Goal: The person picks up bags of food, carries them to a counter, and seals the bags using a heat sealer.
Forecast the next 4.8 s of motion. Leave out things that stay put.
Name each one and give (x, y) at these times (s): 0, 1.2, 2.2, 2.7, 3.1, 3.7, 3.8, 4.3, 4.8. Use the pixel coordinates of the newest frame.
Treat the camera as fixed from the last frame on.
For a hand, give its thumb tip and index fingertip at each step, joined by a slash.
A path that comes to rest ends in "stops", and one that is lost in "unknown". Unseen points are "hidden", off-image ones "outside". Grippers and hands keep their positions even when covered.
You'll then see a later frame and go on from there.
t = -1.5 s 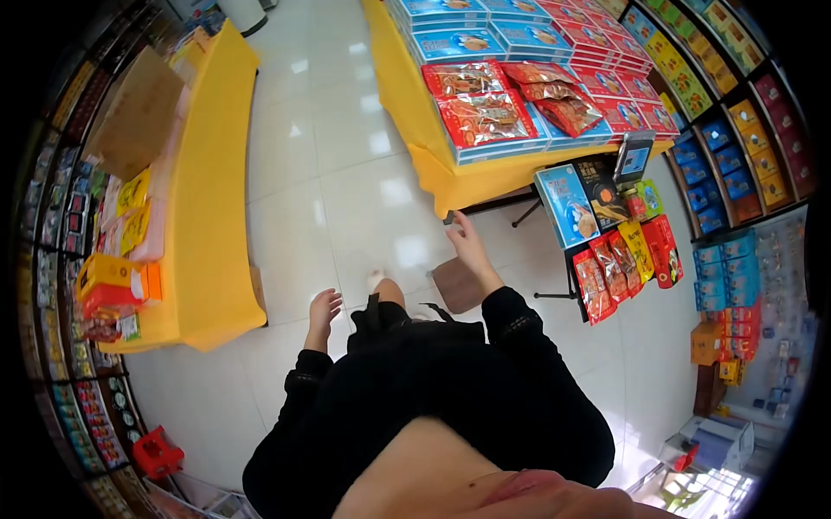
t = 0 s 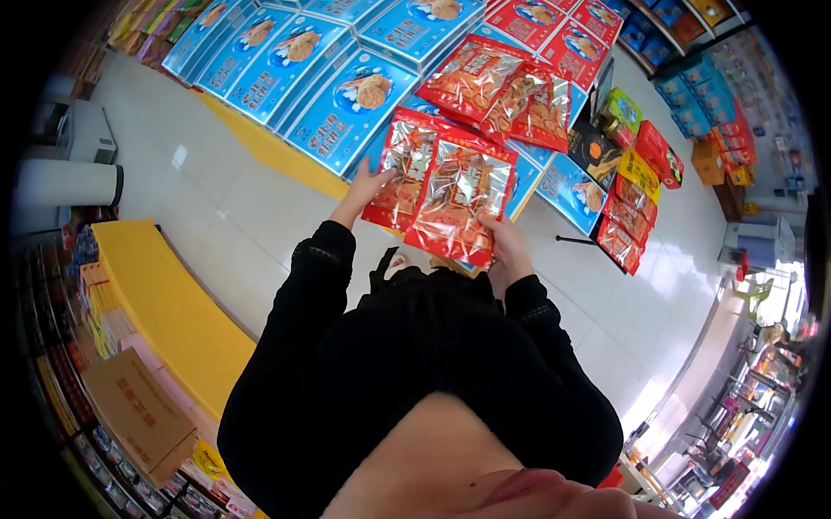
pair of red dried seafood bags: (441, 186) (448, 172) (496, 186) (473, 180) (420, 176) (119, 339) (102, 363) (77, 315) (56, 228)
stack of red dried seafood bags: (506, 93) (494, 90) (519, 88) (519, 96) (518, 106) (303, 63) (242, 93) (150, 185) (121, 142)
left hand: (387, 167)/(374, 162) (411, 192)/(412, 189) (418, 184)/(420, 192) (409, 187)/(413, 186) (414, 195)/(413, 182) (168, 322)/(168, 298) (150, 341)/(148, 322) (115, 317)/(113, 319) (80, 240)/(81, 241)
right hand: (481, 215)/(480, 207) (499, 76)/(502, 80) (560, 96)/(562, 99) (553, 97)/(553, 100) (537, 98)/(539, 95) (236, 104)/(265, 91) (194, 119)/(205, 111) (123, 192)/(123, 190) (100, 138)/(100, 138)

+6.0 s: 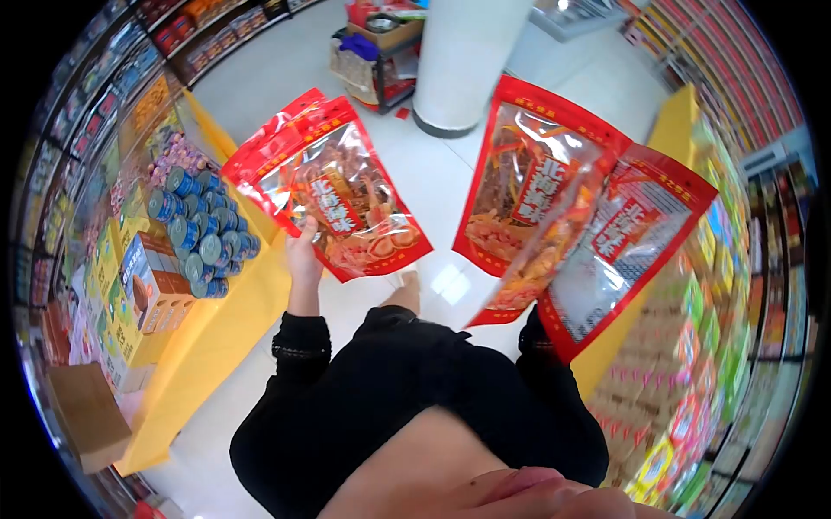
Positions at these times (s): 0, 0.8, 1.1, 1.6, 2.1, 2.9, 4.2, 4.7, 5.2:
pair of red dried seafood bags: (332, 191) (268, 34) (246, 22) outside outside outside outside outside outside
stack of red dried seafood bags: (565, 208) outside outside hidden hidden hidden outside stops
red bag of orange dried seafood: (539, 253) outside outside outside outside hidden outside stops
left hand: (309, 217)/(311, 213) (255, 35)/(257, 39) (236, 23)/(238, 24) outside outside outside outside outside outside
right hand: (575, 257)/(577, 247) outside outside outside outside unknown

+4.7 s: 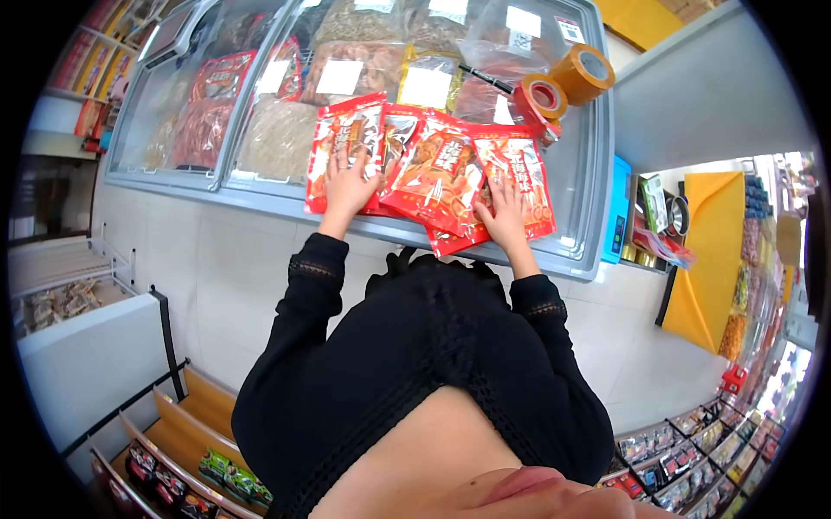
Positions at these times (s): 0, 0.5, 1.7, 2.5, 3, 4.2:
stack of red dried seafood bags: (439, 175) (452, 177) (442, 166) (437, 175) (445, 177) (465, 192)
red bag of orange dried seafood: (514, 179) (513, 179) (505, 196) (499, 199) (540, 201) (550, 196)
left hand: (377, 177)/(365, 148) (440, 207)/(433, 169) (449, 236)/(450, 194) (416, 195)/(406, 172) (421, 182)/(403, 158) (428, 195)/(431, 201)
right hand: (477, 207)/(492, 181) (510, 195)/(530, 171) (517, 205)/(524, 198) (511, 219)/(524, 208) (555, 200)/(577, 190) (490, 189)/(490, 183)

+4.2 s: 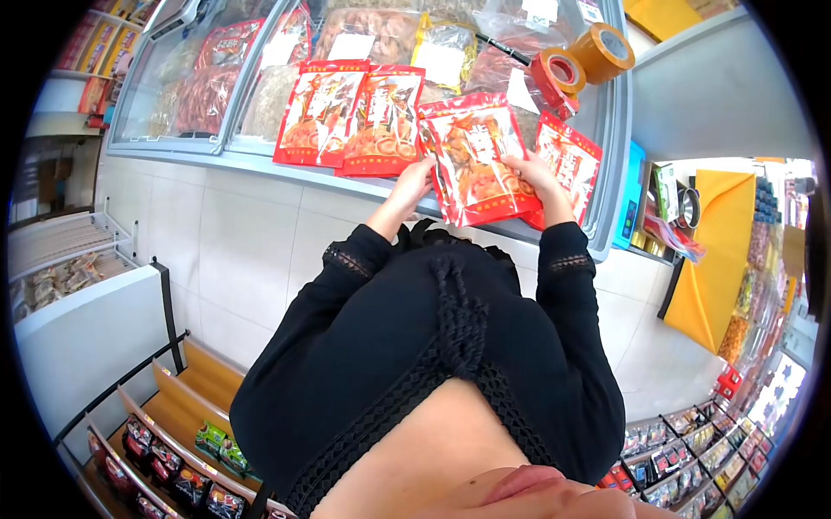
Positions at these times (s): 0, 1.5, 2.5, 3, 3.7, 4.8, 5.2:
stack of red dried seafood bags: (478, 160) (272, 128) (441, 155) (575, 190) (545, 179) (363, 234) (360, 234)
red bag of orange dried seafood: (566, 169) (538, 176) (356, 72) stops
blue heat sealer: (630, 195) (630, 195) (630, 195) (629, 187) (637, 195) (585, 151) (547, 135)
left hand: (441, 158)/(443, 166) (204, 178)/(209, 154) (364, 168)/(365, 138) (558, 182)/(541, 161) (520, 189)/(499, 165) (325, 280)/(321, 263) (325, 282)/(320, 268)
right hand: (504, 157)/(505, 151) (555, 186)/(558, 187) (657, 207)/(656, 202) (604, 199)/(628, 192) (648, 219)/(658, 199) (658, 202)/(641, 136) (627, 156)/(591, 109)

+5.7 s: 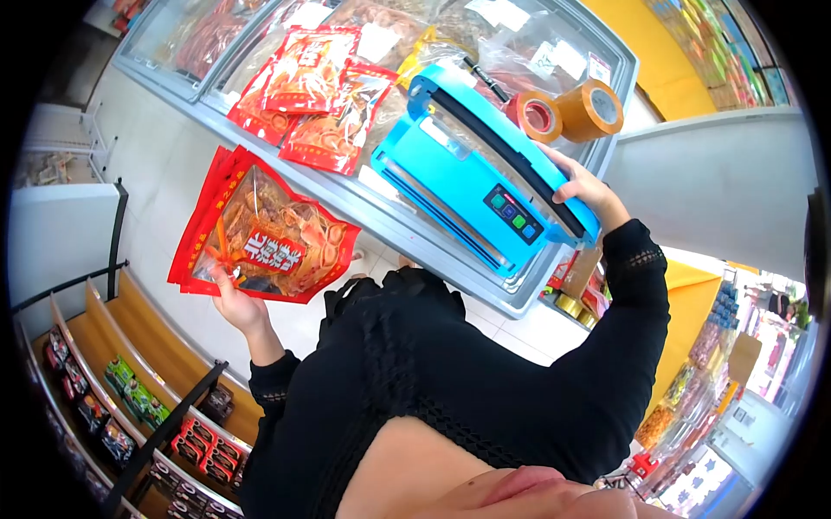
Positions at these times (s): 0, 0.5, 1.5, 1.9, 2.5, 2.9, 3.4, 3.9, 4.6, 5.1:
stack of red dried seafood bags: (264, 234) (277, 227) (274, 225) (273, 225) (262, 251) (257, 236) (261, 226) (270, 236) (301, 238) (379, 257)
blue heat sealer: (478, 175) (474, 181) (463, 186) (463, 186) (463, 186) (463, 186) (473, 170) (490, 131) (477, 144) (490, 146)
red tape dispenser: (534, 118) (534, 118) (617, 93) (611, 103) (612, 117) stops
black marker pen: (487, 80) (487, 80) (487, 80) (487, 80) (477, 65) (538, 57) (546, 86) stops
left hand: (212, 269)/(214, 250) (215, 261)/(211, 239) (209, 255)/(211, 235) (210, 256)/(212, 233) (206, 288)/(206, 272) (201, 274)/(201, 254) (199, 258)/(200, 231) (213, 258)/(217, 233) (244, 237)/(251, 214) (346, 251)/(358, 231)
right hand: (561, 197)/(529, 145) (558, 192)/(525, 142) (615, 94)/(613, 82) (599, 110)/(609, 89) (489, 96)/(483, 86) (524, 83)/(525, 67) (526, 170)/(523, 126) (540, 114)/(544, 82) (534, 124)/(550, 98) (443, 237)/(458, 203)

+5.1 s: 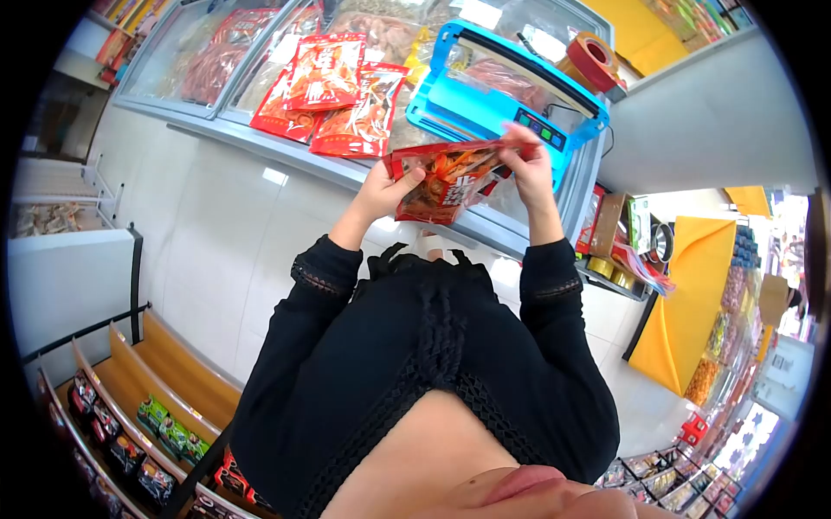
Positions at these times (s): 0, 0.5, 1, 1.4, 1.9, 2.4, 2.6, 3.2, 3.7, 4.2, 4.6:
stack of red dried seafood bags: (448, 179) (474, 193) (473, 217) (470, 204) (465, 202) (472, 201) (470, 201) (464, 209) (466, 205) stops
blue heat sealer: (500, 101) (500, 101) (500, 101) (500, 101) (500, 101) (500, 101) (500, 101) (497, 119) (496, 123) stops
left hand: (420, 173)/(426, 160) (448, 159)/(448, 153) (475, 157)/(477, 163) (472, 144)/(466, 150) (472, 137)/(461, 150) (465, 133)/(463, 145) (464, 131)/(460, 147) (459, 137)/(458, 144) (459, 136)/(458, 147) (443, 138)/(444, 149) (420, 81)/(409, 81)
right hand: (498, 153)/(504, 126) (520, 160)/(523, 151) (527, 179)/(516, 179) (523, 171)/(511, 172) (516, 176)/(510, 177) (528, 165)/(525, 181) (624, 127)/(624, 133) (557, 182)/(575, 176) (524, 173)/(517, 177) (523, 178)/(514, 180) (577, 156)/(564, 172)

